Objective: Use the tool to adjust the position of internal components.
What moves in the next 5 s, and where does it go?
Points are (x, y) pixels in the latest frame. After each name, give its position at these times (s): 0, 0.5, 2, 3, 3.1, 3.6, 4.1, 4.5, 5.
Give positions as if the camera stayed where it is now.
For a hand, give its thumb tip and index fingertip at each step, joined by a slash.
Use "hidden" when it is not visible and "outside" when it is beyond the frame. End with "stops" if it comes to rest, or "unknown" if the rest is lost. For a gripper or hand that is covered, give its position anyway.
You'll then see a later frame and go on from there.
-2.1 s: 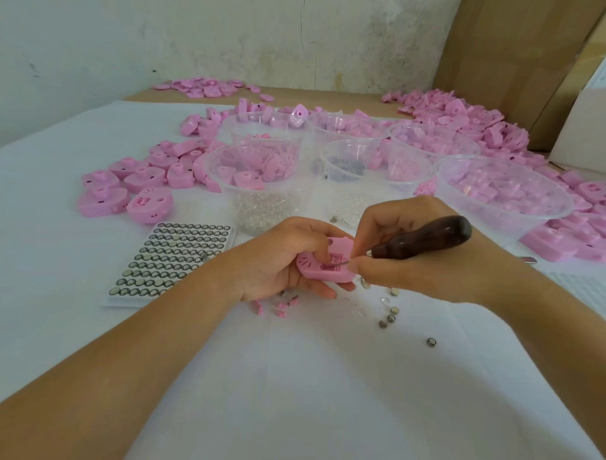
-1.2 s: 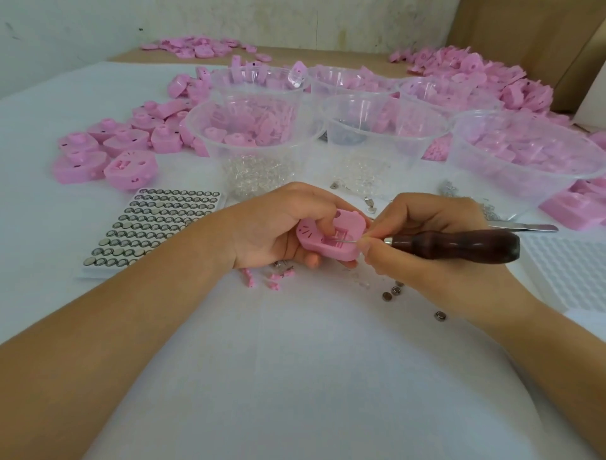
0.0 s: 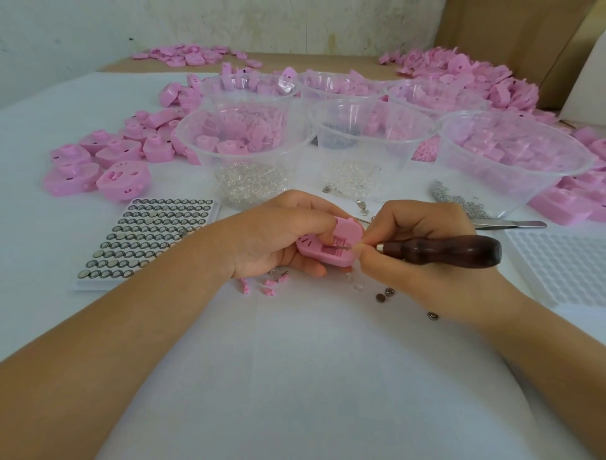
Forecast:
pink plastic toy camera: (330, 242) (330, 242) (328, 210) (327, 187) (331, 187) (337, 189) (335, 188) (338, 187) (342, 192)
awl with dark wooden handle: (437, 250) (433, 247) (494, 210) (425, 245) (449, 226) (479, 207) (458, 221) (479, 212) (464, 218)
small LED with wire leads: hidden hidden hidden hidden (378, 219) (378, 198) (370, 205) (389, 186) (386, 184)
left hand: (329, 244)/(363, 242) (330, 243)/(362, 240) (332, 213)/(357, 196) (341, 189)/(347, 149) (342, 190)/(351, 143) (349, 183)/(339, 144) (344, 177)/(337, 140) (355, 186)/(341, 138) (360, 188)/(360, 158)
right hand: (356, 254)/(365, 261) (348, 253)/(360, 262) (388, 203)/(403, 214) (373, 240)/(378, 237) (381, 221)/(397, 211) (385, 201)/(411, 198) (377, 207)/(403, 209) (392, 186)/(424, 189) (389, 193)/(415, 192)

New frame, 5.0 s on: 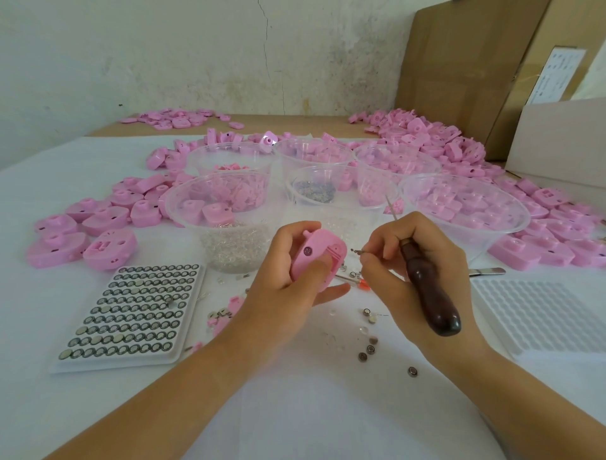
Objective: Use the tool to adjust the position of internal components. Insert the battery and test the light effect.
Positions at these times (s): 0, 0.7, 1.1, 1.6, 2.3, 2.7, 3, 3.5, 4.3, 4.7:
pink plastic toy camera: (319, 257) (321, 261) (322, 261) (308, 259) (271, 238) (316, 255) (302, 253) (269, 228) (268, 228) (252, 220)
awl with dark wooden handle: (425, 283) (415, 290) (398, 298) (420, 283) (399, 322) (373, 318) stops
small LED with wire leads: (357, 251) (343, 258) (338, 261) hidden hidden hidden hidden hidden hidden hidden
tiny metal contact piece: hidden hidden hidden hidden hidden hidden hidden hidden (262, 337) (302, 271)
left hand: (335, 253)/(333, 227) (345, 273)/(328, 234) (348, 277)/(330, 237) (332, 254)/(315, 233) (285, 225)/(278, 208) (331, 245)/(322, 227) (318, 245)/(306, 223) (290, 224)/(269, 196) (284, 229)/(270, 197) (272, 215)/(251, 187)
right hand: (361, 258)/(382, 259) (351, 261)/(377, 265) (345, 261)/(367, 271) (365, 252)/(386, 260) (403, 282)/(362, 298) (370, 299)/(359, 303) (359, 295)/(355, 296) (310, 291)/(309, 289) (262, 323)/(261, 330) (306, 276)/(299, 281)

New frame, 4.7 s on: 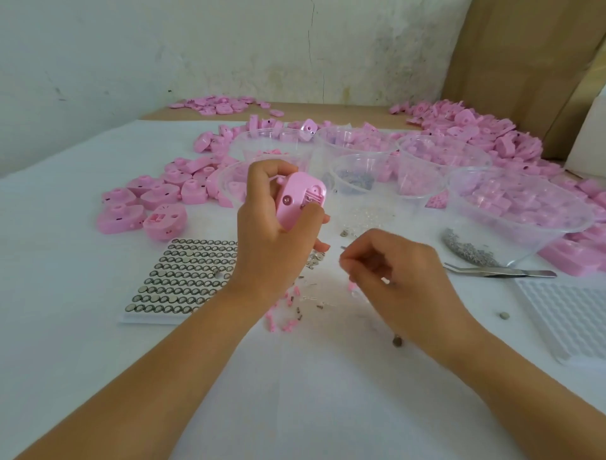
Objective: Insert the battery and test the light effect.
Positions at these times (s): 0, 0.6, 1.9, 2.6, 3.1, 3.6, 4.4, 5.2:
pink plastic toy camera: (300, 200) (342, 229) (337, 232) (331, 231) (339, 228) (344, 232) (352, 242) (343, 237)
awl with dark wooden handle: (418, 300) (418, 300) (418, 300) (418, 300) (418, 300) (418, 300) (418, 300) (433, 290)
tiny metal contact piece: (342, 254) (381, 216) hidden hidden hidden hidden hidden hidden
silver button battery: (403, 299) (403, 299) (403, 299) (397, 299) (392, 268) (385, 226) (366, 236) hidden
left hand: (320, 197)/(302, 168) (359, 244)/(346, 198) (360, 234)/(341, 204) (358, 228)/(338, 201) (362, 247)/(349, 199) (367, 249)/(354, 203) (378, 262)/(369, 211) (356, 234)/(356, 210)
right hand: (345, 259)/(339, 263) (388, 223)/(385, 215) (386, 230)/(379, 232) (391, 290)/(386, 294) (392, 288)/(393, 294) (379, 240)/(386, 228) (384, 243)/(372, 226) (406, 287)/(435, 280)

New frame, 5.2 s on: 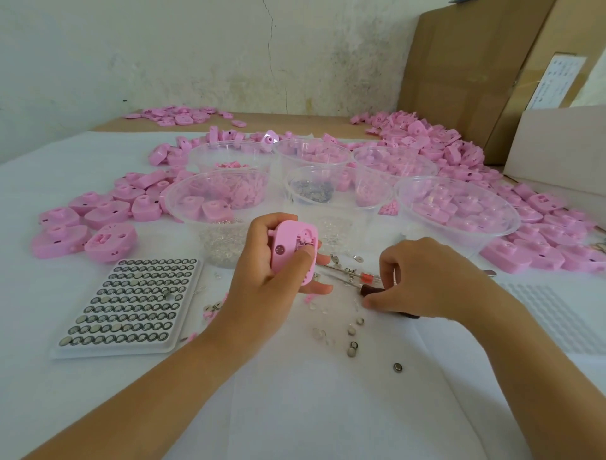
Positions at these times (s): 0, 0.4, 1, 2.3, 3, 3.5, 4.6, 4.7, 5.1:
pink plastic toy camera: (294, 250) (297, 248) (309, 254) (305, 253) (306, 253) (296, 248) (305, 280) (301, 273) (297, 274)
awl with dark wooden handle: (381, 298) (365, 294) stops
silver button battery: (360, 322) (360, 322) (323, 250) hidden hidden hidden hidden hidden hidden
silver button battery: (351, 331) (351, 331) (351, 331) (330, 256) (319, 250) hidden hidden hidden hidden
left hand: (308, 247)/(306, 223) (316, 263)/(307, 220) (339, 274)/(320, 222) (335, 265)/(313, 222) (332, 272)/(316, 226) (319, 266)/(318, 224) (305, 248)/(316, 279) (306, 244)/(316, 273) (294, 248)/(317, 273)
right hand: (361, 295)/(387, 286) (353, 316)/(353, 321) (333, 253)/(330, 257) (329, 263)/(330, 260) (332, 256)/(321, 252) (326, 264)/(309, 263) (318, 281)/(313, 263) (312, 284)/(304, 265) (309, 282)/(302, 275)

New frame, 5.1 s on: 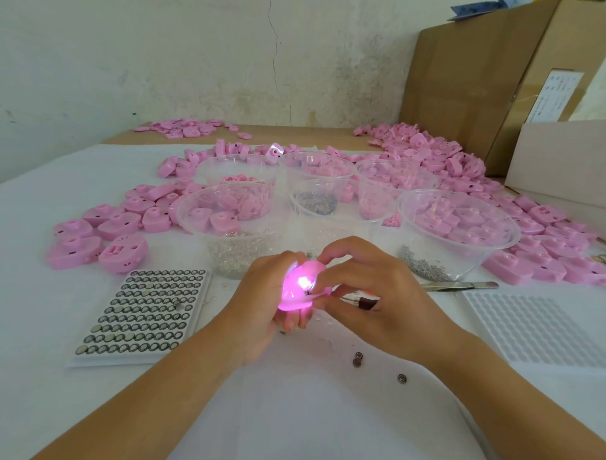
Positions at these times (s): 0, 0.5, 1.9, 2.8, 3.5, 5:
pink plastic toy camera: (303, 285) (298, 281) (246, 242) (258, 241) (291, 241) (300, 251)
small pink battery cover: hidden hidden (236, 320) (289, 265) (306, 238) (304, 250)
left hand: (300, 260)/(323, 285) (287, 238)/(313, 268) (235, 215)/(268, 226) (240, 212)/(273, 216) (294, 236)/(295, 218) (298, 236)/(310, 229)
right hand: (315, 293)/(308, 287) (319, 282)/(313, 281) (234, 305)/(236, 301) (279, 264)/(294, 265) (313, 236)/(312, 221) (302, 248)/(302, 245)

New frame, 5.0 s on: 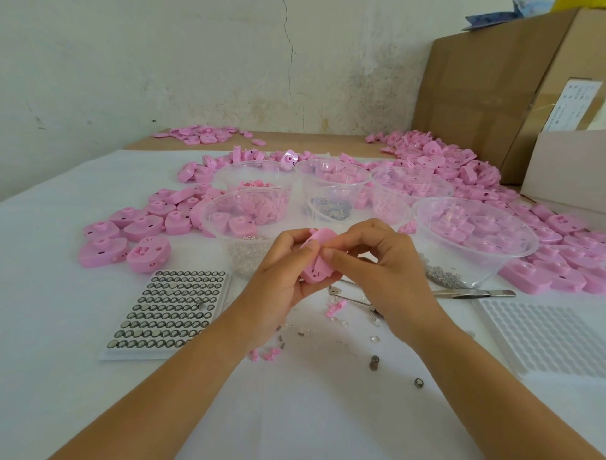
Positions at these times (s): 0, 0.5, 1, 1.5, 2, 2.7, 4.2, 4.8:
pink plastic toy camera: (319, 255) (319, 252) (312, 252) (294, 246) (295, 244) (291, 241) (310, 255) (298, 250)
tiny screw: (301, 334) (301, 334) (301, 334) (301, 334) (298, 335) (296, 329) (327, 251) hidden
left hand: (318, 240)/(329, 234) (315, 241)/(325, 230) (331, 249)/(324, 230) (319, 245)/(314, 220) (316, 246)/(313, 220) (309, 238)/(305, 215) (333, 251)/(329, 224) (324, 249)/(321, 223)
right hand: (322, 253)/(323, 250) (333, 239)/(333, 238) (326, 249)/(333, 229) (304, 331)/(303, 329) (295, 328)/(291, 332) (295, 317)/(294, 325) (326, 249)/(336, 248) (377, 292)/(378, 293)

